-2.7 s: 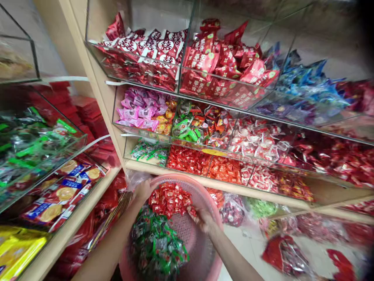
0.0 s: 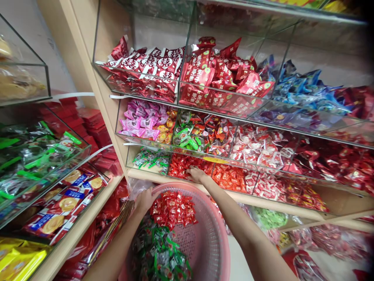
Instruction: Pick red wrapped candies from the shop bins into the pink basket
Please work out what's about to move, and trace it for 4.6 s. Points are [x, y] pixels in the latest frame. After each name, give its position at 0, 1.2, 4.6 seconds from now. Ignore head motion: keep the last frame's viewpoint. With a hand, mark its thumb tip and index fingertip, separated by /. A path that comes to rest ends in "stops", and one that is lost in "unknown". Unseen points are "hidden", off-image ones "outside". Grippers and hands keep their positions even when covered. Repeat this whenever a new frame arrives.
right hand: [187, 178]/[186, 176] [192, 165]/[193, 164] unknown

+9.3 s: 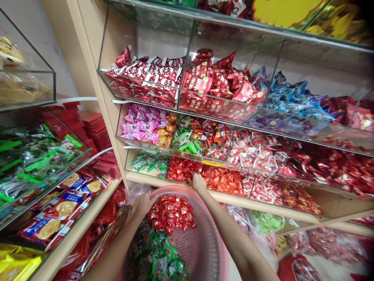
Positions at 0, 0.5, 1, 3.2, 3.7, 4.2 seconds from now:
handful of red wrapped candies: hidden hidden [190, 219] hidden [185, 236] hidden
right hand: [189, 178]/[191, 177] [190, 169]/[195, 175] [189, 205]/[189, 210] unknown

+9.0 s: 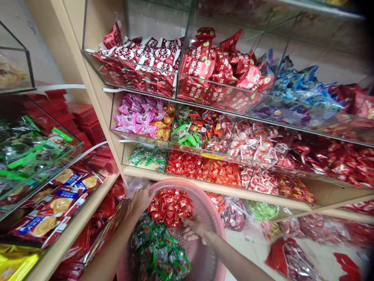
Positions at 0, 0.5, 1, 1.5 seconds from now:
pink plastic basket: [172, 236] [174, 231] [173, 228] [173, 227]
right hand: [182, 217]/[185, 224] [173, 167]/[181, 161] [170, 169]/[177, 161] [169, 172]/[180, 162]

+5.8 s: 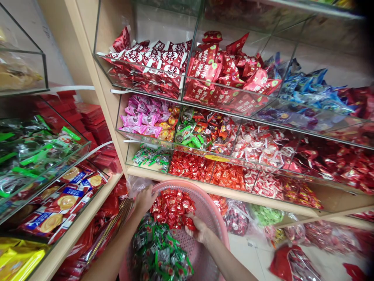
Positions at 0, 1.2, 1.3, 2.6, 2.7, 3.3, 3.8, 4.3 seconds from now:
handful of red wrapped candies: hidden [186, 228] [186, 228] [191, 221] [191, 222] [193, 226] [196, 214] [196, 210]

